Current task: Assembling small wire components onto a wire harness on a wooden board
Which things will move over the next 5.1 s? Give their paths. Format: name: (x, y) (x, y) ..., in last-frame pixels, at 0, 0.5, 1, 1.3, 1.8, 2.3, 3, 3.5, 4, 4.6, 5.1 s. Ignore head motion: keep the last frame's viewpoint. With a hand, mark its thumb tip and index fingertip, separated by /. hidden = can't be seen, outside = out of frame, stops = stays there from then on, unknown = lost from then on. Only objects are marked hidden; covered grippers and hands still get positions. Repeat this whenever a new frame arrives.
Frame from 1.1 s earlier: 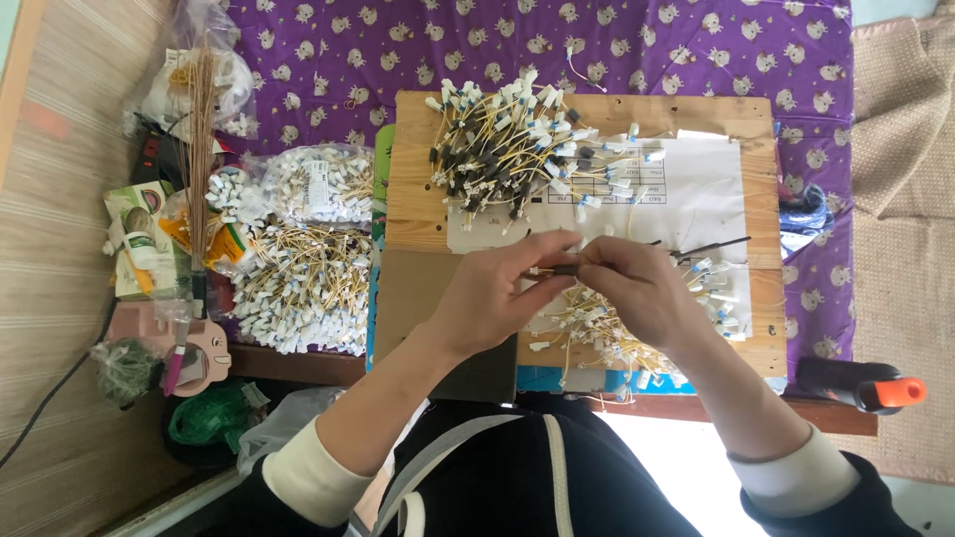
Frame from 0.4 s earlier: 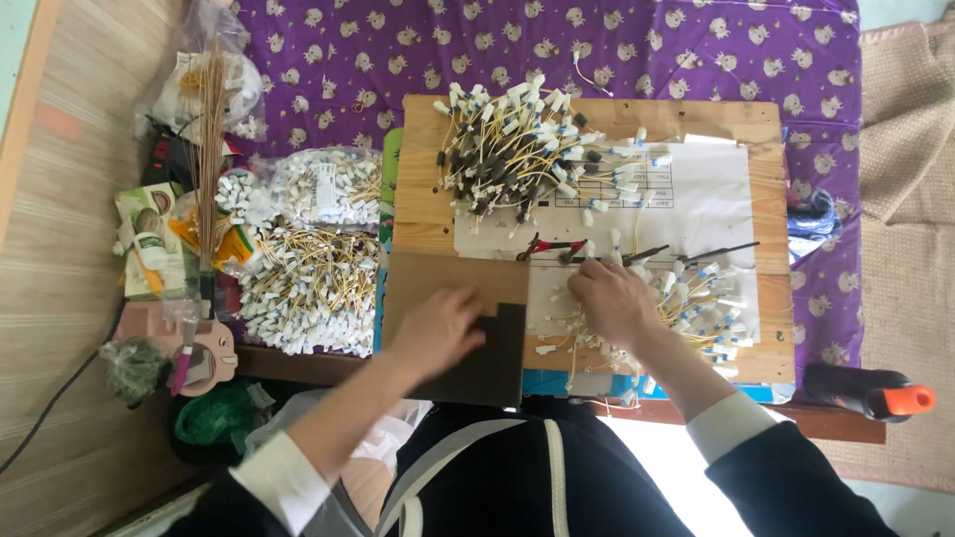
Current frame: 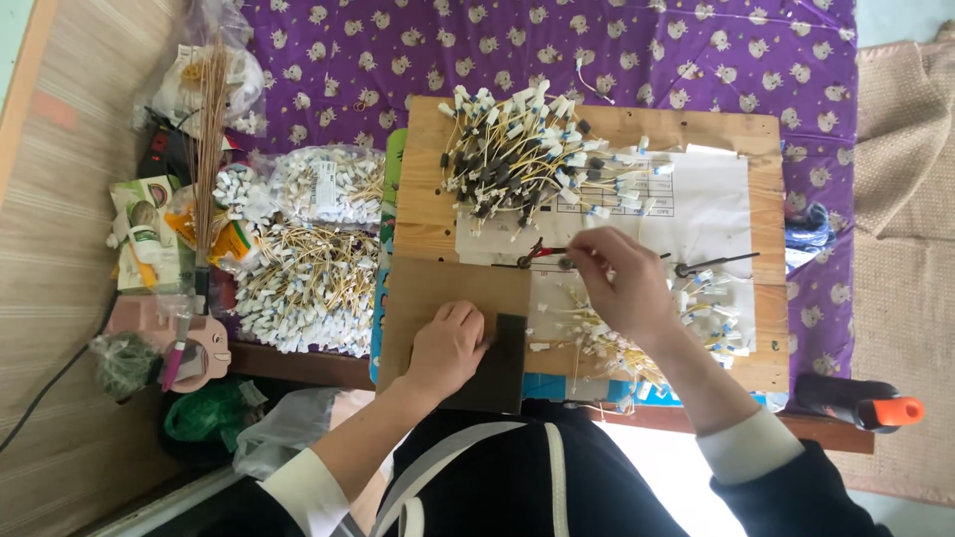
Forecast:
small dark foam strip: hidden (529, 295) (562, 259) (564, 259) (558, 244) (565, 242) (570, 256) (567, 274) hidden hidden hidden
small dark foam strip: (512, 321) (512, 321) (512, 321) (512, 321) (512, 321) (512, 321) (512, 321) (512, 321) (512, 321) (518, 319) (537, 292)
left hand: (482, 344)/(471, 344) (529, 315)/(514, 282) (565, 267)/(560, 269) (567, 258)/(560, 269) (549, 261)/(555, 291) (533, 205)/(571, 240) (561, 241)/(577, 212) (573, 295)/(587, 230) (528, 180)/(531, 167) (513, 331)/(511, 310) (511, 320)/(497, 305)
right hand: (570, 254)/(566, 248) (589, 247)/(582, 242) (587, 253)/(577, 246) (588, 251)/(577, 245) (583, 238)/(577, 231) (586, 263)/(584, 262) (593, 273)/(588, 272) (589, 267)/(588, 295) (639, 233)/(638, 222) (602, 333)/(584, 339) (562, 250)/(550, 244)

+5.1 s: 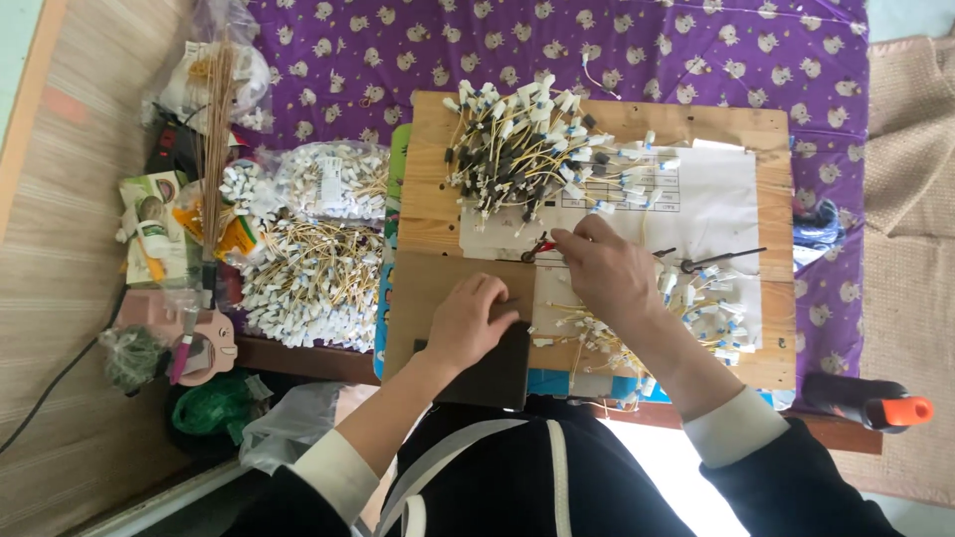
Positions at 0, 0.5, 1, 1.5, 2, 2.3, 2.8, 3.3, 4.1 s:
yellow wire with white connectors: (558, 246) (576, 249) (574, 249) (581, 246) (580, 251) (587, 262) hidden hidden hidden
small dark foam strip: (539, 289) (564, 253) (567, 252) (572, 227) (581, 248) (582, 260) hidden hidden hidden
small dark foam strip: (519, 326) (519, 326) (519, 326) (519, 326) (519, 326) (519, 326) (519, 326) (512, 325) (529, 293)
left hand: (514, 317)/(499, 302) (571, 265)/(563, 263) (569, 248)/(558, 263) (529, 205)/(581, 236) (574, 255)/(572, 225) (572, 257)/(583, 220) (517, 171)/(522, 159) (503, 336)/(502, 313) (529, 309)/(518, 298)
right hand: (564, 246)/(553, 241) (585, 251)/(575, 233) (586, 256)/(574, 239) (592, 242)/(591, 245) (602, 257)/(598, 259) (607, 266)/(601, 266) (634, 246)/(622, 236) (572, 303)/(568, 302) (558, 243)/(554, 246)

